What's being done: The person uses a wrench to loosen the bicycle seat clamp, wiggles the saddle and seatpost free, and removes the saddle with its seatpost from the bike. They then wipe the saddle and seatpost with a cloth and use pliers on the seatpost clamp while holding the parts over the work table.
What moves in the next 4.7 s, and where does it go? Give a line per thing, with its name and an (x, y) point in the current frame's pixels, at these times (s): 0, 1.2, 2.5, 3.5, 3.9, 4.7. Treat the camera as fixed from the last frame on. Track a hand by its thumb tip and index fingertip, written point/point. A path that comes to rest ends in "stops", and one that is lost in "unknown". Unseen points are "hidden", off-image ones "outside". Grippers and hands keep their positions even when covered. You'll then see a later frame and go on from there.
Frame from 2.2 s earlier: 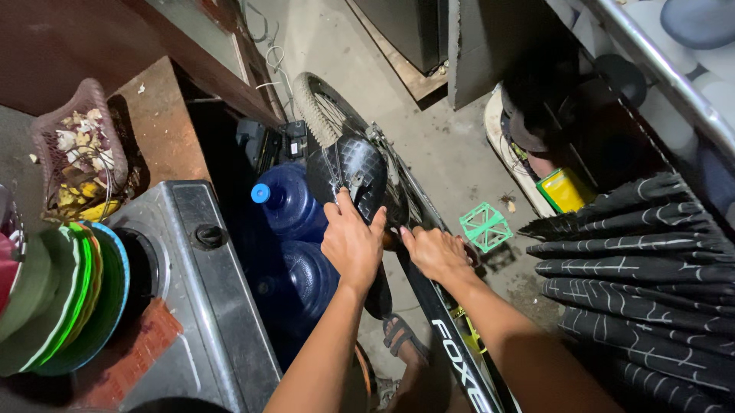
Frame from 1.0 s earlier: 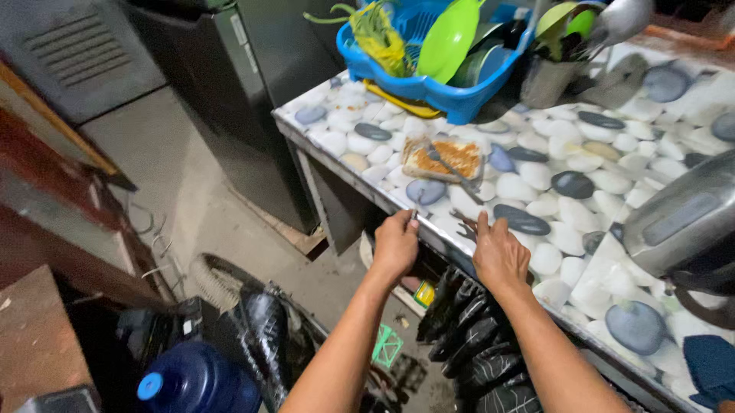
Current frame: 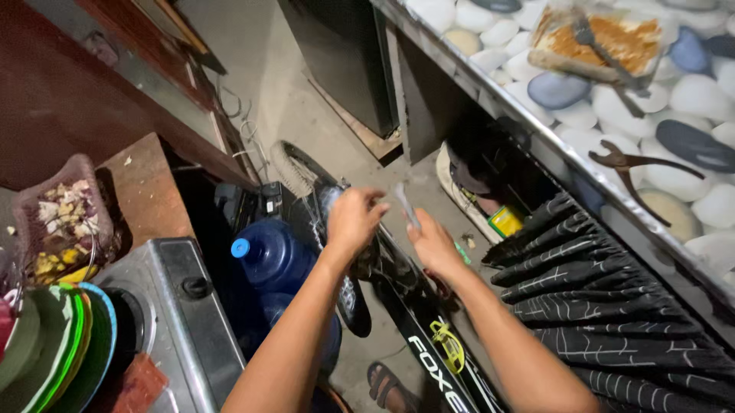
small steel open-end wrench: (407, 206) (370, 251) hidden (509, 144) (654, 140) (632, 129)
rusty pliers: (639, 172) (639, 172) (639, 172) (639, 172) (639, 172) (603, 166)
black bicycle saddle with seatpost: (336, 247) (333, 252) (331, 246) (348, 230) stops
left hand: (386, 207)/(381, 197) (349, 290)/(345, 287) (352, 287)/(352, 281) (267, 195)/(266, 193) (570, 144)/(578, 131) (570, 150)/(575, 142)
right hand: (408, 230)/(407, 221) (369, 256)/(372, 252) (370, 251)/(377, 259) (510, 171)/(516, 162) (661, 167)/(664, 155) (626, 168)/(626, 156)

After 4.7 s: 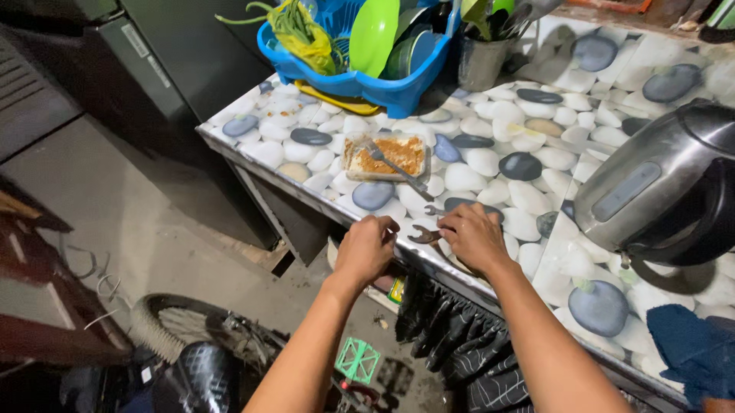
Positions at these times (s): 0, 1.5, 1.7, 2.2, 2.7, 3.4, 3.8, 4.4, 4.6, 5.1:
rusty pliers: (430, 236) (288, 361) (294, 369) (284, 379) (277, 373) (275, 375) (276, 375) (288, 376) (299, 376) (300, 372)
black bicycle saddle with seatpost: (204, 381) (199, 384) (204, 383) (206, 378) (205, 376) (208, 371) (215, 377) (224, 373) stops
left hand: (392, 237)/(395, 229) (238, 377)/(234, 358) (241, 386)/(237, 356) (239, 375)/(237, 353) (237, 371)/(235, 353) (240, 374)/(239, 354) (241, 366)/(172, 371) (254, 376)/(182, 374) (257, 380)/(187, 384) (259, 385)/(187, 388)
right hand: (445, 233)/(442, 224) (294, 368)/(291, 364) (300, 380)/(306, 374) (287, 392)/(297, 387) (273, 380)/(294, 371) (279, 370)/(287, 367) (279, 373)/(284, 366) (297, 379)/(288, 356) (315, 380)/(305, 359) (309, 376)/(304, 362)

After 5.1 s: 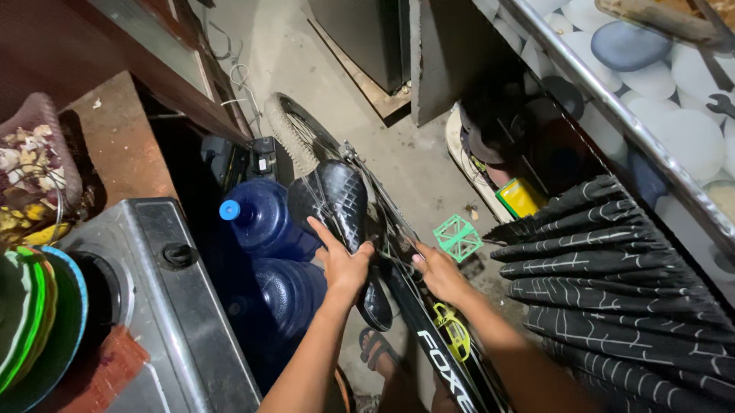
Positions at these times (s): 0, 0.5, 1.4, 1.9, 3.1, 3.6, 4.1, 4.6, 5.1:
rusty pliers: (404, 250) (389, 253) (382, 245) stops
black bicycle saddle with seatpost: (339, 227) (334, 229) (339, 233) (335, 237) (329, 243) (331, 249) stops
left hand: (369, 247)/(304, 221) (365, 227)/(298, 240) (317, 249)/(307, 244) (359, 269)/(357, 264) (352, 264)/(354, 259) (355, 267)/(356, 258) (358, 274)/(357, 266) (359, 273)/(354, 259) (354, 276)/(355, 266)
right hand: (414, 259)/(410, 243) (392, 259)/(398, 256) (377, 248)/(396, 253) (376, 249)/(393, 254) (377, 258)/(391, 256) (379, 252)/(386, 241) (382, 250)/(394, 255) (384, 250)/(390, 243) (384, 252)/(396, 255)

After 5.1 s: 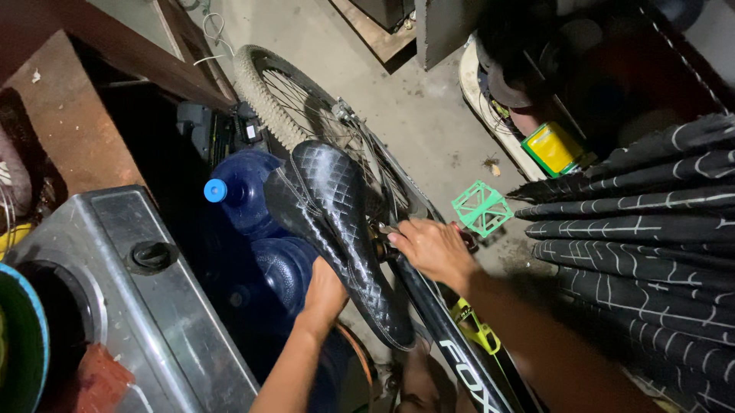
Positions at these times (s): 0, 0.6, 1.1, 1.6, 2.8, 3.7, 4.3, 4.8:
right hand: (391, 235)/(406, 236) (393, 237)/(402, 223) (391, 226)/(403, 225) (389, 231)/(412, 238) (393, 229)/(408, 235) (395, 227)/(397, 220) (393, 233)/(408, 243) (395, 234)/(407, 234)

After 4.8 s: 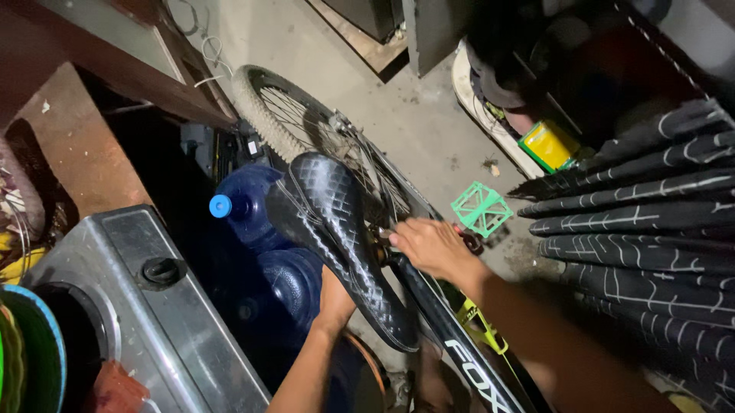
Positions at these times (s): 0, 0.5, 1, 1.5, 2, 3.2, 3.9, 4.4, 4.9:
rusty pliers: (386, 234) (382, 234) (386, 234) (389, 237) (386, 238) (385, 239) (389, 237) (398, 230) (403, 232)
black bicycle saddle with seatpost: (335, 237) (334, 239) (335, 239) (333, 238) (331, 238) (329, 237) (333, 233) (346, 216) (345, 228)
left hand: (369, 262)/(362, 250) (368, 268)/(362, 260) (369, 269)/(364, 260) (364, 275)/(362, 270) (358, 262)/(364, 256) (366, 273)/(357, 257) (371, 257)/(368, 245) (385, 253)/(380, 245) (392, 252)/(385, 242)
right hand: (392, 235)/(404, 235) (389, 235)/(407, 240) (390, 235)/(394, 225) (393, 248)/(396, 229) (390, 254)/(399, 236) (394, 242)/(408, 248) (398, 242)/(400, 233) (398, 231)/(422, 242) (408, 232)/(422, 237)

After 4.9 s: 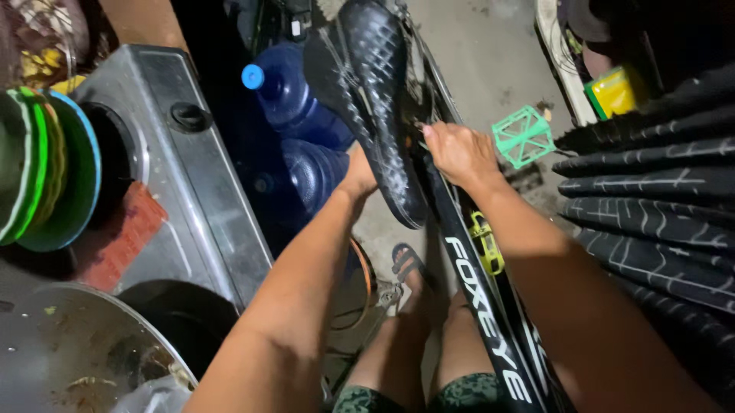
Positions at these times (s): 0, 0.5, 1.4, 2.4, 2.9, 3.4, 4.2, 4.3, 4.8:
rusty pliers: (421, 127) (408, 122) (398, 111) (398, 116) (398, 119) (396, 119) (392, 119) (393, 119) (395, 129)
black bicycle saddle with seatpost: (367, 101) (356, 94) (349, 79) (345, 80) (342, 83) (345, 90) (336, 98) (336, 98) (338, 105)
left hand: (403, 147)/(398, 137) (293, 90)/(279, 77) (383, 112)/(345, 68) (380, 109)/(338, 65) (378, 112)/(337, 65) (369, 108)/(351, 77) (355, 135)/(363, 137) (356, 136)/(363, 140) (362, 130)/(369, 126)
right hand: (427, 127)/(438, 138) (411, 126)/(431, 133) (402, 114)/(424, 136) (392, 112)/(415, 133) (408, 125)/(420, 134) (391, 117)/(414, 139) (400, 123)/(415, 138) (402, 123)/(416, 136) (406, 129)/(413, 129)

